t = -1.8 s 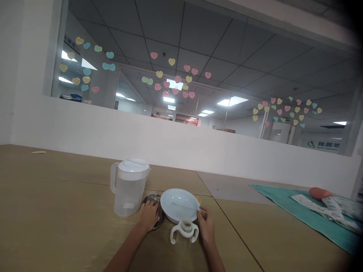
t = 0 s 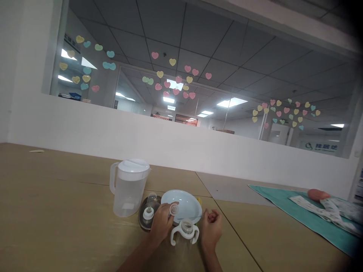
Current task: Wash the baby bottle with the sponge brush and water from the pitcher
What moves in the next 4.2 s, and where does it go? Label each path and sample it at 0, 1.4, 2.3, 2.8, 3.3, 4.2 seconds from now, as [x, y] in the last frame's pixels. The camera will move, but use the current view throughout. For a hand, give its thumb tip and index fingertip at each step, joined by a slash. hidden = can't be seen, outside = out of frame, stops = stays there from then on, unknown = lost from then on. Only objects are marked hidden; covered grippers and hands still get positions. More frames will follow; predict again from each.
clear bottle straw with valve disc: [173, 209] [172, 204] [174, 203] [180, 201] [183, 205] [182, 207]
thin wire straw brush: [191, 218] [189, 205] [189, 205] [191, 205] [192, 207] [193, 212]
left hand: [173, 212]/[178, 207] [170, 206]/[174, 208] [172, 206]/[176, 205] [178, 201]/[180, 202] [180, 206]/[182, 206] [181, 208]/[183, 209]
right hand: [207, 209]/[210, 212] [215, 205]/[209, 207] [208, 204]/[204, 204] [215, 206]/[206, 210] [217, 207]/[209, 212] [216, 207]/[210, 213]

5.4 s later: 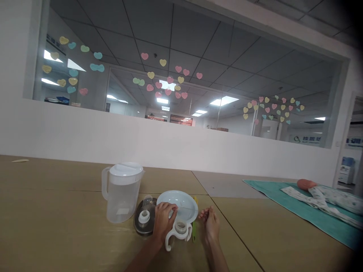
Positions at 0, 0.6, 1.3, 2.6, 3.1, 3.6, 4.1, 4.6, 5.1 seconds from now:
clear bottle straw with valve disc: [178, 209] [179, 209] [183, 209] [185, 211] [184, 212] [184, 211] [183, 212] [183, 212] [171, 206]
thin wire straw brush: [189, 212] [188, 212] [188, 210] hidden hidden hidden hidden hidden [180, 213]
left hand: [177, 209]/[178, 210] [177, 209]/[179, 211] [180, 208]/[182, 210] [181, 211]/[184, 212] [181, 211]/[183, 212] [180, 209]/[184, 210] [178, 208]/[181, 210] [179, 209]/[182, 211] [165, 204]/[171, 202]
right hand: [211, 205]/[205, 212] [206, 203]/[201, 210] [202, 204]/[196, 209] [199, 204]/[188, 207] [193, 207]/[188, 211] [189, 207]/[187, 211] [210, 204]/[206, 210] [218, 210]/[213, 215] [226, 212]/[221, 216]

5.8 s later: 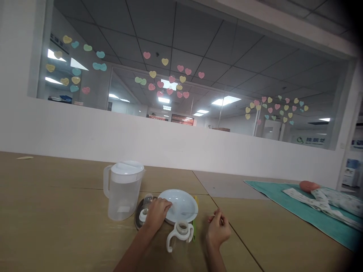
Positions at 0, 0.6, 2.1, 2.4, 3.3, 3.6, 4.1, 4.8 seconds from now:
clear baby bottle with white handles: [181, 234] [181, 234] [181, 234] [181, 234] [181, 234] [181, 234] [181, 234] [172, 238]
clear bottle straw with valve disc: [172, 207] [171, 196] [177, 229] [177, 229] [177, 229] [177, 229] [177, 229] [173, 228]
white collar with nipple: [143, 215] [143, 215] hidden hidden [184, 215] [185, 214] [185, 216] [201, 213]
left hand: [169, 204]/[173, 208] [170, 194]/[169, 193] [148, 210]/[152, 204] [149, 201]/[153, 199] [182, 209]/[179, 204] [181, 208]/[176, 203] [179, 207]/[174, 204] [184, 252]/[190, 234]
right hand: [219, 208]/[214, 214] [207, 207]/[203, 214] [197, 208]/[196, 213] [197, 209]/[196, 212] [181, 216]/[184, 203] [181, 215]/[184, 206] [180, 216]/[183, 208] [194, 210]/[201, 207]

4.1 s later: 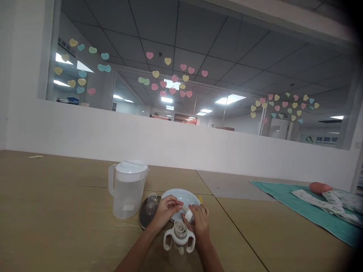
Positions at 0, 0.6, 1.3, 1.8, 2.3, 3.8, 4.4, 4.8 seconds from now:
clear baby bottle with white handles: [180, 238] [175, 237] [178, 230] [179, 232] [180, 229] stops
white collar with nipple: [188, 215] [204, 212] [203, 224] [189, 225] [190, 221] [184, 219] stops
left hand: [183, 206]/[178, 203] [188, 251]/[194, 234] [189, 219]/[189, 220] [193, 226]/[192, 225] [189, 235]/[189, 221] [184, 247]/[192, 209] [182, 249]/[189, 208] [183, 244]/[191, 207]
right hand: [183, 214]/[187, 207] [197, 209]/[204, 206] [197, 222]/[203, 214] [187, 231]/[188, 216] [190, 225]/[190, 214] [192, 217]/[187, 212] stops

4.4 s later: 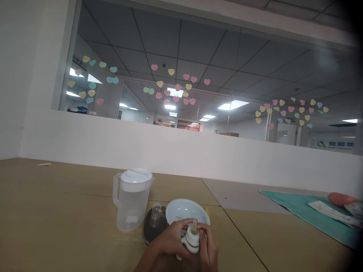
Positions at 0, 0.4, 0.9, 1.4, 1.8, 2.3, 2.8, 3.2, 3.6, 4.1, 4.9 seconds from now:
clear dome bottle cap: [157, 213] [157, 213] [157, 213] [157, 213] [157, 213] [157, 213] [158, 210] [163, 205] [191, 229] [192, 230] [195, 233]
left hand: [192, 270]/[198, 221] [192, 264]/[199, 220] [192, 260]/[196, 225] [190, 257]/[194, 227] [192, 263]/[196, 217] [191, 239]/[191, 211] [161, 221]/[165, 209] [165, 205]/[161, 199] [194, 239]/[197, 227] [193, 235]/[194, 220] [198, 240]/[198, 224]
right hand: [202, 232]/[197, 229] [201, 234]/[195, 228] [196, 252]/[194, 246] [191, 237]/[196, 221] [195, 236]/[200, 221] [192, 236]/[198, 224] [192, 238]/[196, 226] [191, 237]/[196, 226] [192, 237]/[200, 219] [195, 239]/[198, 219] [205, 233]/[198, 232]

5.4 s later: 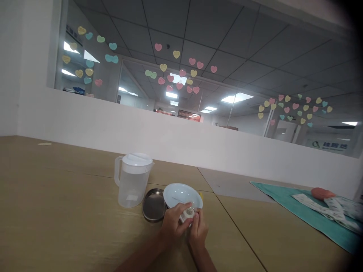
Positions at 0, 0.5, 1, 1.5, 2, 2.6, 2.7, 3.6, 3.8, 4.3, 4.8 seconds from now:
clear dome bottle cap: [188, 212] [188, 207] [190, 209] [194, 212] [200, 201] [180, 195] stops
left hand: [190, 219]/[191, 206] [187, 225]/[187, 197] [185, 227]/[188, 200] [186, 226]/[191, 205] [187, 225]/[187, 205] [188, 226]/[186, 205] [188, 226]/[186, 206] [185, 225]/[189, 203] [185, 224]/[188, 201] [185, 225]/[187, 198] [184, 225]/[185, 197]
right hand: [196, 214]/[191, 214] [190, 215]/[190, 204] [189, 216]/[190, 207] [191, 221]/[197, 206] [196, 204]/[203, 196] [194, 205]/[192, 197] [195, 205]/[192, 198] [186, 216]/[189, 206] [188, 217]/[186, 208] [192, 216]/[191, 205] [191, 213]/[194, 201]

